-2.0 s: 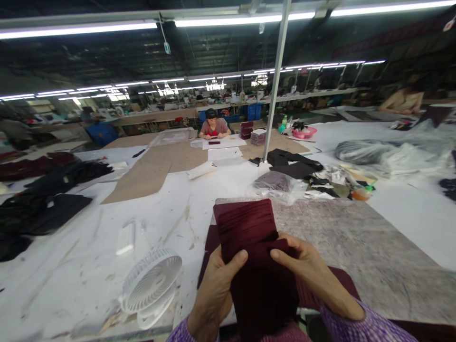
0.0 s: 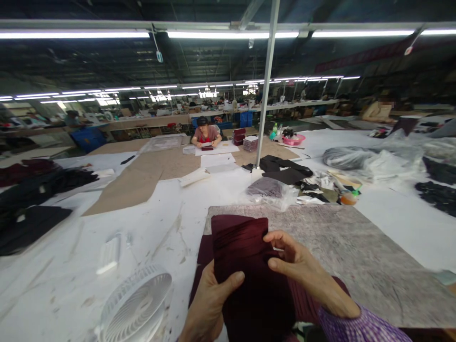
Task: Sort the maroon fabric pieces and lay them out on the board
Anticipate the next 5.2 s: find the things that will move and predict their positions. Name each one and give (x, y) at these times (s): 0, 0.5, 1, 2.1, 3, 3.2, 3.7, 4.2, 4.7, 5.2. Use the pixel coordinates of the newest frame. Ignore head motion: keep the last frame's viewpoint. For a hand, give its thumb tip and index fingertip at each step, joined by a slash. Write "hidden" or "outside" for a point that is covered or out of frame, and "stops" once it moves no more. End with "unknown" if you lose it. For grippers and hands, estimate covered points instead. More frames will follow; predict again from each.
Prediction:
left hand: (246, 271)/(243, 249) (246, 273)/(244, 250) (244, 273)/(242, 249) (247, 271)/(242, 246) (230, 257)/(234, 238) (243, 265)/(236, 239) (241, 266)/(235, 239) (243, 269)/(237, 244) (240, 273)/(238, 246) (239, 276)/(237, 251)
right hand: (266, 260)/(265, 243) (267, 270)/(264, 251) (270, 274)/(264, 254) (260, 263)/(252, 254) (259, 259)/(250, 251) (258, 258)/(253, 254) (257, 255)/(256, 248) (254, 247)/(250, 240) (258, 259)/(260, 241) (262, 272)/(260, 259)

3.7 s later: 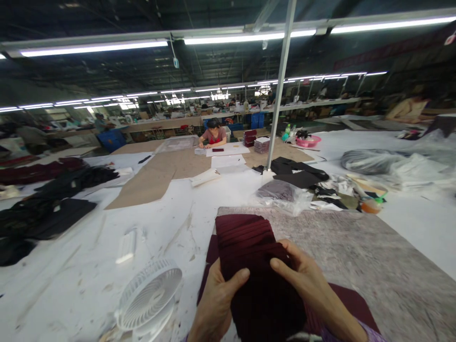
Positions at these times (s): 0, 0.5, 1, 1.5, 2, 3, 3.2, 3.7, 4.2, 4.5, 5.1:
left hand: (252, 268)/(246, 240) (254, 271)/(248, 246) (251, 275)/(248, 248) (250, 277)/(248, 253) (249, 266)/(248, 247) (226, 249)/(238, 243) (227, 249)/(240, 245) (226, 249)/(238, 248) unknown
right hand: (269, 258)/(267, 251) (266, 249)/(261, 243) (269, 262)/(271, 245) (274, 276)/(271, 263) (267, 268)/(263, 268) (269, 275)/(258, 257) (271, 277)/(258, 256) (272, 279)/(258, 255) (269, 275)/(256, 259) (267, 269)/(257, 260) (267, 261)/(267, 238)

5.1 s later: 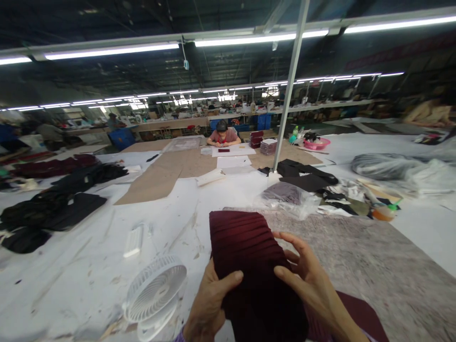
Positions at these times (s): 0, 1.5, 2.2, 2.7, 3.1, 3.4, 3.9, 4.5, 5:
stack of maroon fabric pieces: (255, 274) (259, 280) (256, 276) (256, 277) (250, 276) (248, 276) (240, 278) (208, 316) (200, 319)
fanned batch of maroon fabric pieces: hidden hidden hidden hidden hidden hidden hidden (295, 280) (264, 253)
left hand: (246, 271)/(238, 240) (254, 283)/(247, 249) (254, 278)/(244, 242) (247, 276)/(244, 250) (242, 263)/(234, 240) (244, 265)/(233, 238) (211, 254)/(219, 245) (199, 299)/(199, 301) (195, 301)/(193, 306)
right hand: (274, 262)/(274, 240) (273, 268)/(270, 249) (269, 253)/(265, 248) (268, 261)/(268, 238) (270, 274)/(260, 255) (270, 274)/(266, 274) (272, 299)/(265, 307) (289, 259)/(286, 260) (254, 240)/(255, 241)

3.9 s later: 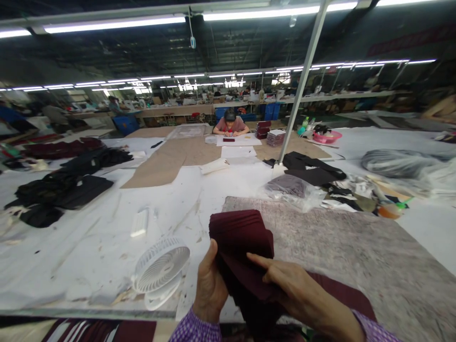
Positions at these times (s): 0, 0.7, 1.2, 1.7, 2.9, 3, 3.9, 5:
stack of maroon fabric pieces: (244, 261) (210, 294) (202, 296) stops
fanned batch of maroon fabric pieces: hidden (297, 269) (267, 243) (265, 241) (267, 244) (268, 244) (266, 242) (270, 244)
left hand: (216, 238)/(224, 230) (201, 278)/(201, 280) (197, 280)/(196, 284) stops
right hand: (274, 283)/(267, 290) (291, 249)/(288, 249) (256, 229)/(257, 230) (257, 228)/(257, 228) (260, 233)/(261, 231) (260, 233)/(260, 231) (255, 232)/(250, 226) (264, 231)/(266, 228)

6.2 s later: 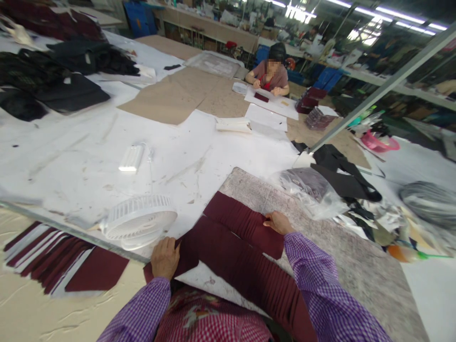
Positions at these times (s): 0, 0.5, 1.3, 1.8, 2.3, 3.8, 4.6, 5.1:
stack of maroon fabric pieces: (179, 257) (180, 259) (181, 259) (182, 260) (183, 260) outside outside outside
left hand: (178, 242)/(176, 244) (178, 242)/(176, 244) (177, 243)/(175, 244) (178, 243)/(175, 244) (167, 255)/(176, 249) outside/(333, 306) unknown
right hand: (265, 222)/(266, 220) (266, 219)/(266, 212) (212, 204)/(219, 193) (256, 220)/(266, 212) (277, 243)/(285, 235) outside outside outside

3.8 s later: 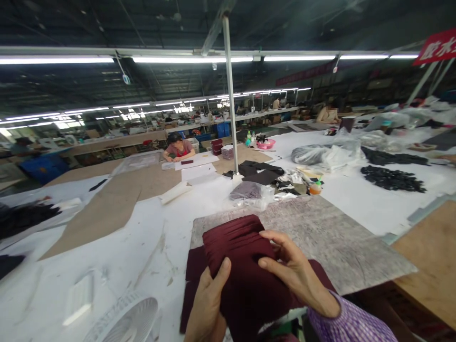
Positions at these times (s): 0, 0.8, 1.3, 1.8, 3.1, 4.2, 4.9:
stack of maroon fabric pieces: (249, 274) (251, 268) (251, 267) (250, 268) (252, 269) (245, 268) (242, 265)
left hand: (229, 256)/(228, 241) (239, 253)/(242, 242) (242, 254)/(240, 237) (243, 255)/(242, 239) (242, 256)/(242, 242) (239, 256)/(239, 245) (236, 252)/(236, 243)
right hand: (259, 259)/(260, 234) (262, 262)/(258, 258) (261, 262)/(257, 257) (264, 254)/(261, 244) (259, 255)/(257, 251) (256, 254)/(256, 239) (251, 257)/(245, 250)

